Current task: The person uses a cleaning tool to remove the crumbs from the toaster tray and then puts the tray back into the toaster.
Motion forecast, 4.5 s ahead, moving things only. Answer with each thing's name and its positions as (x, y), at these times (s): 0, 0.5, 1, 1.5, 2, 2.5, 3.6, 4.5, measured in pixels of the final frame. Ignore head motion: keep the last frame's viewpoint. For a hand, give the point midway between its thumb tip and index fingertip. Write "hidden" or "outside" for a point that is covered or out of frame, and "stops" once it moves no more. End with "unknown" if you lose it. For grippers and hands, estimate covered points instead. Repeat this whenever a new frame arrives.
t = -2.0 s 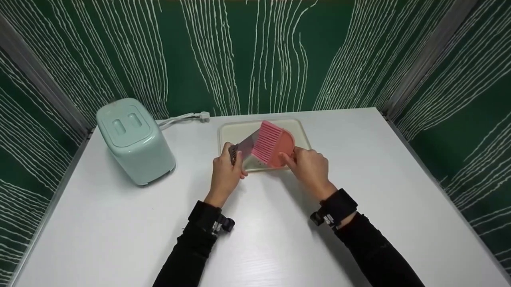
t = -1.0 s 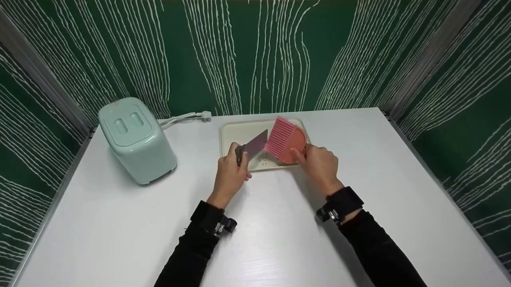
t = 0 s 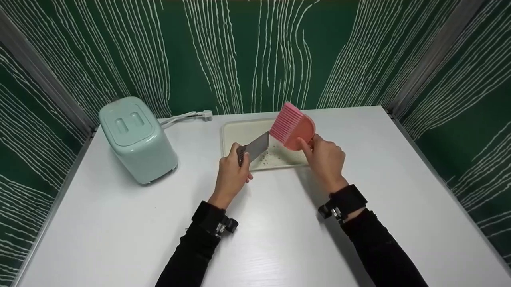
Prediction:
pink hand brush: (295, 129) (292, 134) (291, 139) (288, 143) (289, 148) (277, 171) (277, 162) (280, 160)
right hand: (316, 144) (313, 146) (311, 150) (309, 154) (312, 160) (301, 180) (299, 172) (301, 171)

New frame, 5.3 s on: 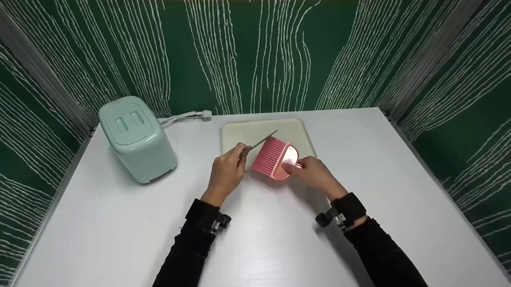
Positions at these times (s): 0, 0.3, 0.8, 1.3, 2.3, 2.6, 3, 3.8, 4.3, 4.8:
pink hand brush: (279, 159) (278, 160) (276, 163) (277, 161) (273, 167) (271, 168) (271, 169) (281, 154) (279, 158) (273, 165)
right hand: (299, 170) (299, 170) (296, 173) (298, 172) (294, 176) (292, 178) (294, 178) (302, 165) (300, 170) (294, 175)

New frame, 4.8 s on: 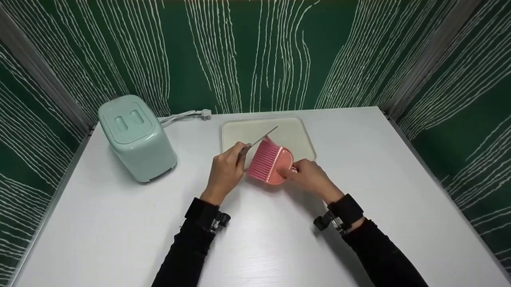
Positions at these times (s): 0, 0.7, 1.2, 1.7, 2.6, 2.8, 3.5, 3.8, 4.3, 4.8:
pink hand brush: (273, 164) (268, 170) (269, 167) (280, 153) (281, 159) (283, 160) (298, 153) (307, 150) (323, 146) (343, 144)
left hand: (258, 149) (257, 148) (252, 148) (254, 149) (258, 149) (258, 149) (253, 147) (251, 146) stops
right hand: (294, 174) (287, 178) (294, 177) (304, 165) (302, 170) (304, 170) (317, 163) (326, 160) (341, 158) (359, 157)

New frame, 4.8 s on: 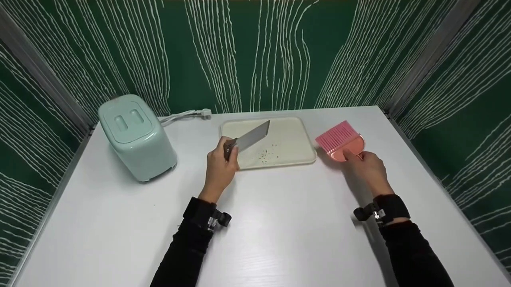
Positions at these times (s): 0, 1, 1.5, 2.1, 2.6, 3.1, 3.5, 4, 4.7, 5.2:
metal toaster crumb tray: (249, 139) (248, 138) (248, 138) (246, 137) (244, 135) (250, 137) (261, 142) (268, 142) (267, 141) (261, 141)
pink hand brush: (343, 143) (352, 154) (351, 156) (349, 154) (352, 158) stops
left hand: (248, 144) (248, 143) (248, 143) (246, 143) (242, 142) (248, 144) (258, 149) (264, 150) (269, 153) (266, 157)
right hand: (359, 156) (370, 165) (370, 167) (359, 160) (330, 154) (296, 154) (273, 157) (266, 153) stops

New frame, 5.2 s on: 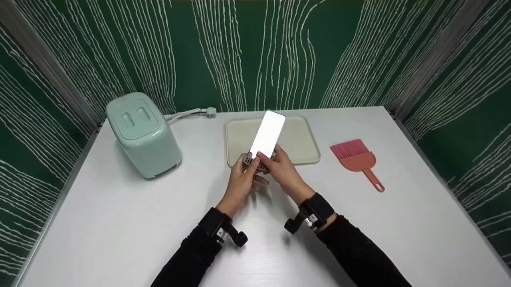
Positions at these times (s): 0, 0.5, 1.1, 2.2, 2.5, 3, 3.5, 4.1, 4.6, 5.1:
metal toaster crumb tray: (265, 140) (257, 142) (237, 153) (196, 185) (188, 188) (178, 190) (174, 188) (171, 185) (170, 184) (170, 180)
left hand: (269, 156) (248, 154) (202, 143) (167, 131) stops
right hand: (269, 148) (263, 150) (246, 164) (215, 195) (205, 198) (196, 199) (191, 196) (186, 190) (186, 185) (188, 176)

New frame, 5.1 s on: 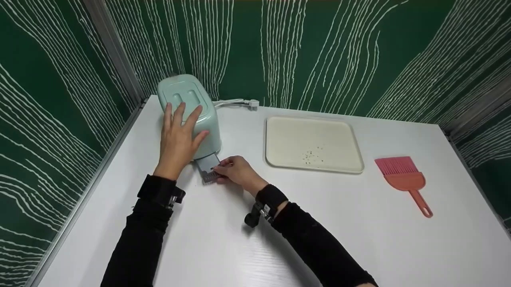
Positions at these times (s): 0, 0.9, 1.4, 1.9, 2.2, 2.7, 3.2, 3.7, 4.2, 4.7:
metal toaster crumb tray: (208, 167) (207, 164) (205, 162) (205, 160) stops

